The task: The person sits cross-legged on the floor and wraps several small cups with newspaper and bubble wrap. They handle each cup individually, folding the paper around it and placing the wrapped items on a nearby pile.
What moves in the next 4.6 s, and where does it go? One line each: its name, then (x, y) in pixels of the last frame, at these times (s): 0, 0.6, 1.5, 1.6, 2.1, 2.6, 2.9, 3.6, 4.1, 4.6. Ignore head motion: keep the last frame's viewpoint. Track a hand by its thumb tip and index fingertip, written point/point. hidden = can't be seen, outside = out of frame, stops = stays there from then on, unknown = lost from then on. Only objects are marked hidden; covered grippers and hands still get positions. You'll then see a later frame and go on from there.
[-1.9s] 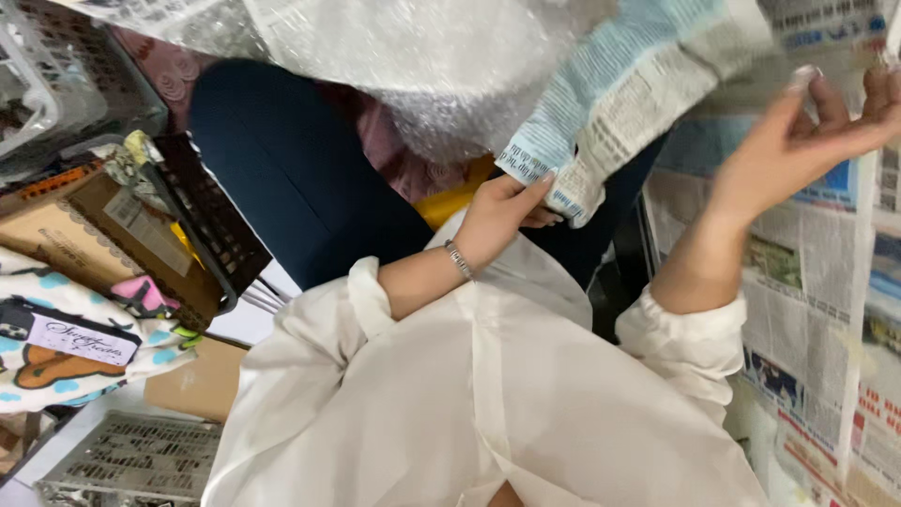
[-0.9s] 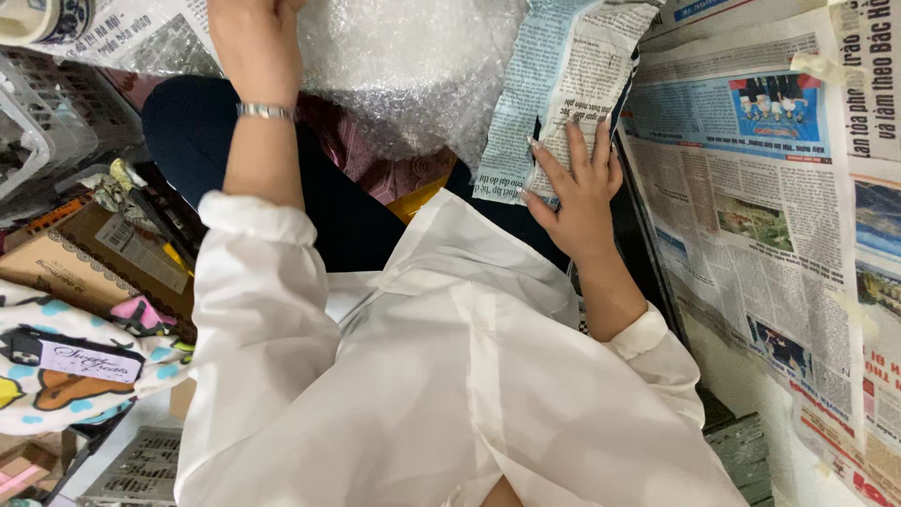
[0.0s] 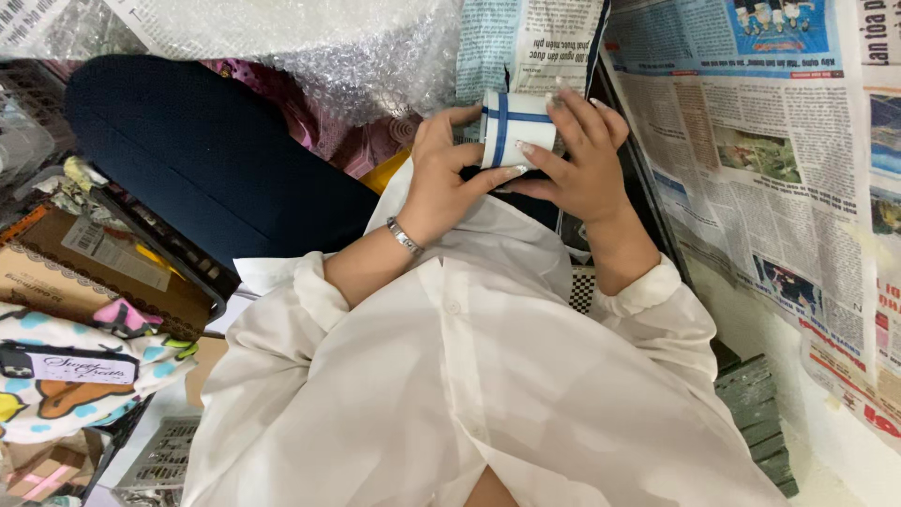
newspaper sheet with blue and green print: (532, 56) (533, 46) (529, 78) (534, 84) (507, 92) (512, 93) (513, 97) (522, 82) (493, 30) (412, 151)
white cup with blue stripes: (517, 131) (524, 92) (530, 99) (535, 95) hidden hidden hidden hidden hidden (423, 126)
left hand: (510, 176)/(495, 155) (490, 157)/(489, 122) (484, 179)/(521, 121) (487, 171)/(525, 109) (506, 149)/(507, 74) (499, 144)/(496, 89) (496, 128)/(489, 59) (497, 65)/(503, 42) (407, 133)/(388, 96) (452, 216)/(424, 119)
right hand: (510, 187)/(523, 141) (517, 153)/(547, 67) (528, 157)/(539, 83) (536, 151)/(549, 62) (522, 168)/(524, 114) (526, 160)/(529, 107) (532, 142)/(534, 76) (509, 154)/(515, 91) (500, 89)/(544, 11) (410, 192)/(460, 115)

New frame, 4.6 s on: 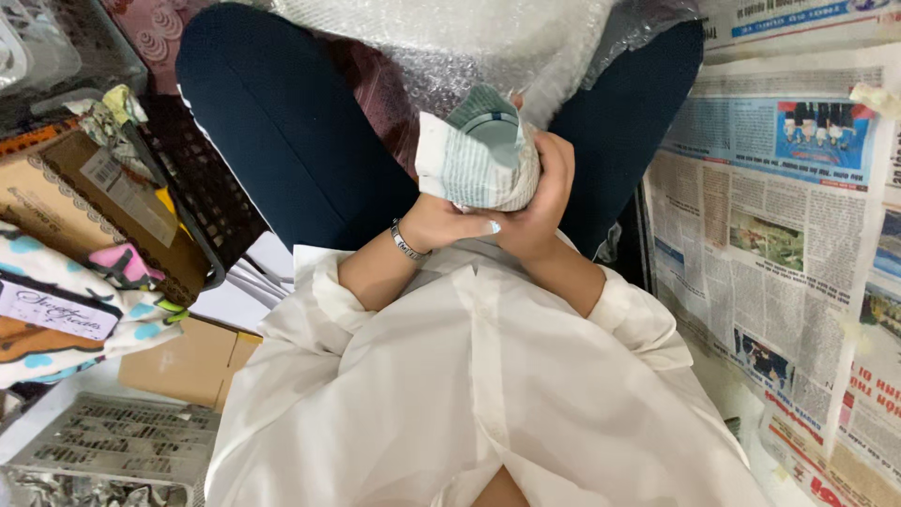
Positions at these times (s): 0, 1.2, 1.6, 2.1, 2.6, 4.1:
newspaper sheet with blue and green print: (476, 155) (483, 134) (476, 122) (470, 132) (469, 130) (485, 174)
white cup with blue stripes: (493, 134) (481, 123) (486, 108) (483, 123) (479, 120) (484, 181)
left hand: (500, 224)/(492, 127) (433, 132)/(430, 112) (489, 201)/(445, 96) (491, 176)/(450, 96) (491, 168)/(456, 97) (499, 213)/(493, 132)
right hand: (463, 193)/(532, 132) (450, 180)/(497, 121) (470, 173)/(507, 121) (501, 195)/(499, 174) (460, 171)/(472, 153) (486, 151)/(468, 103)

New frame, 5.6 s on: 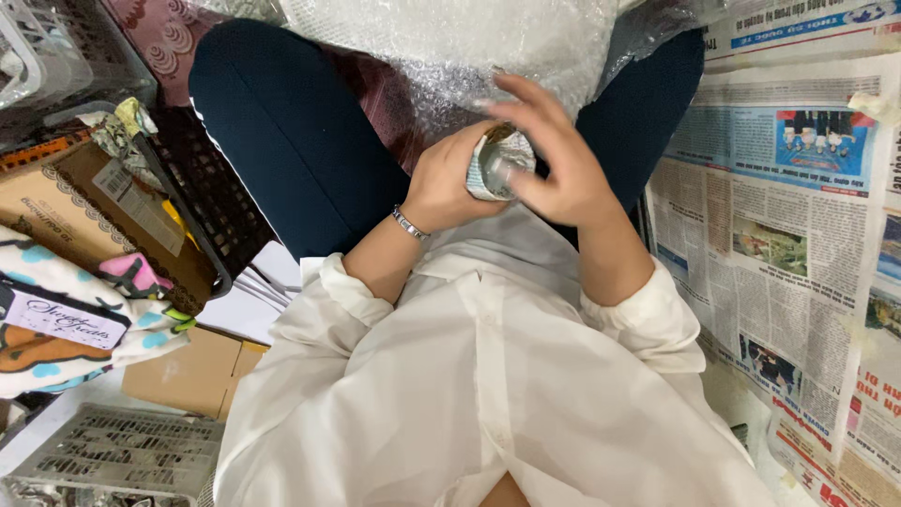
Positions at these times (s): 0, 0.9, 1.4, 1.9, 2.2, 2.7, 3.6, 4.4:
newspaper sheet with blue and green print: (500, 162) (530, 165) (584, 207) (577, 193) (546, 169) (600, 152) (565, 152) (557, 153)
white cup with blue stripes: (497, 168) hidden hidden (577, 203) (546, 171) (600, 153) hidden hidden
left hand: (509, 196)/(499, 123) (531, 202)/(530, 78) (553, 248)/(606, 105) (580, 223)/(600, 136) (565, 215)/(574, 122) (590, 175)/(594, 114) (582, 189)/(577, 133) (576, 167)/(574, 125)
right hand: (502, 177)/(480, 109) (523, 166)/(535, 121) (626, 146)/(577, 132) (629, 179)/(595, 136) (612, 129)/(577, 109) (506, 204)/(508, 181) (565, 164)/(551, 136) (543, 169)/(559, 110)

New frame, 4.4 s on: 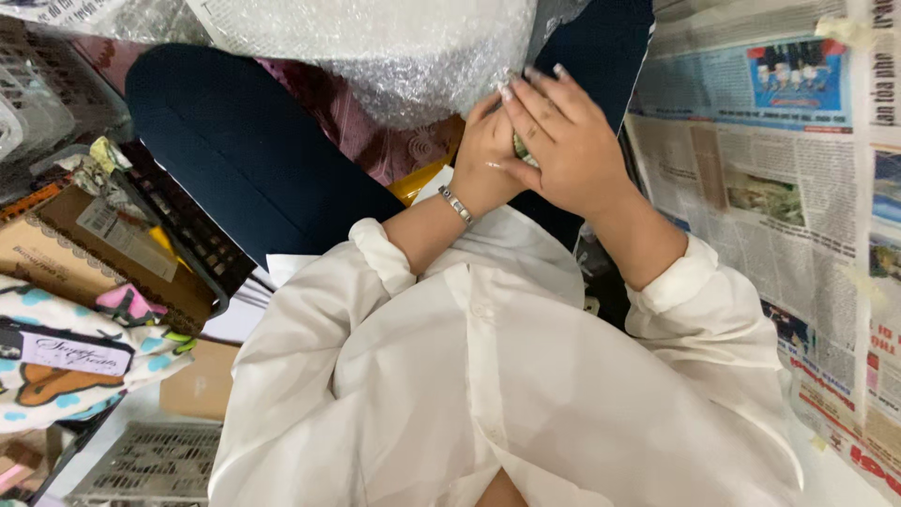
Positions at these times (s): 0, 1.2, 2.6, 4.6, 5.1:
newspaper sheet with blue and green print: (521, 138) (585, 108) hidden hidden hidden
left hand: (546, 149)/(538, 106) (533, 203)/(501, 74) unknown
right hand: (506, 157)/(511, 95) (655, 60)/(613, 34) outside (426, 69)/(411, 47) (445, 80)/(436, 64)

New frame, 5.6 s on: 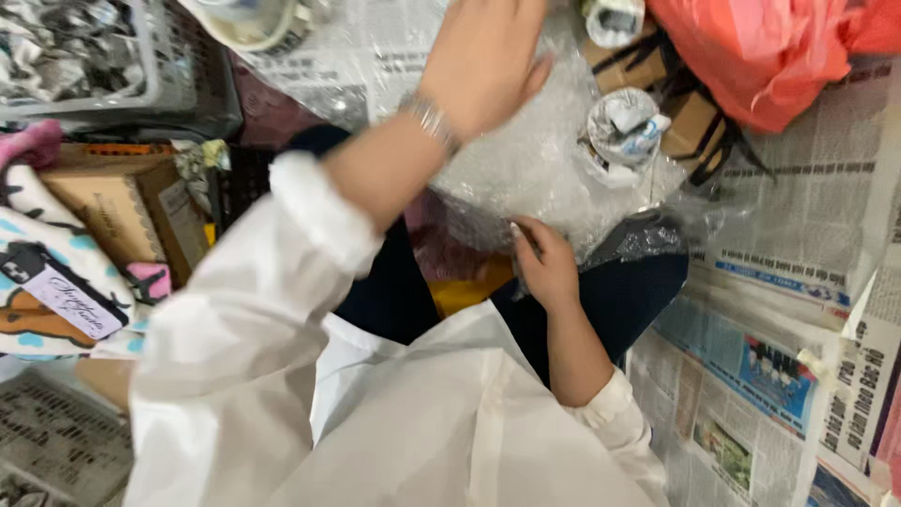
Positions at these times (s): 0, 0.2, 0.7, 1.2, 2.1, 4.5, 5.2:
left hand: (521, 83)/(517, 24) (423, 173)/(418, 147) (375, 140)/(368, 139) outside (413, 45)/(412, 29) unknown
right hand: (516, 236)/(514, 221) (516, 242)/(518, 229) (513, 225)/(506, 212) (492, 105)/(487, 96) (474, 153)/(477, 104) (456, 153)/(451, 112) (455, 87)/(432, 100)

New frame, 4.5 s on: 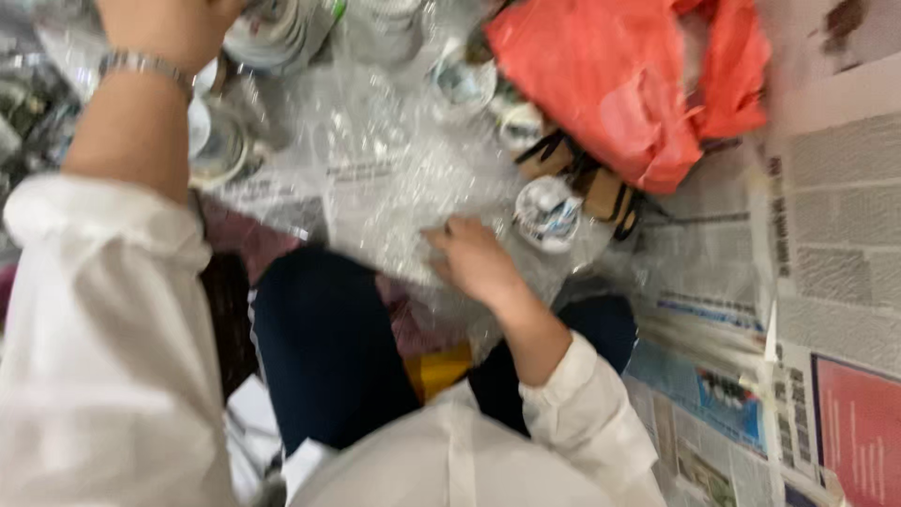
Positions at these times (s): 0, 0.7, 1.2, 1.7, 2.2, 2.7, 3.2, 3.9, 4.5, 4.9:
cream ribbed cup: hidden (231, 87) (456, 236) (406, 232) (405, 240) (422, 221) (444, 238) (444, 225) (440, 189) (433, 186)
small crumpled newspaper scrap: hidden hidden hidden hidden hidden hidden hidden (424, 193) (427, 157) (450, 182)
right hand: (432, 270)/(422, 237) (429, 240)/(409, 246) (498, 233)/(497, 193) (443, 239)/(434, 209) (442, 256)/(439, 215) (423, 266)/(433, 188) (437, 285)/(433, 209) (439, 250)/(448, 173) (424, 202)/(450, 163) (434, 252)/(452, 204)

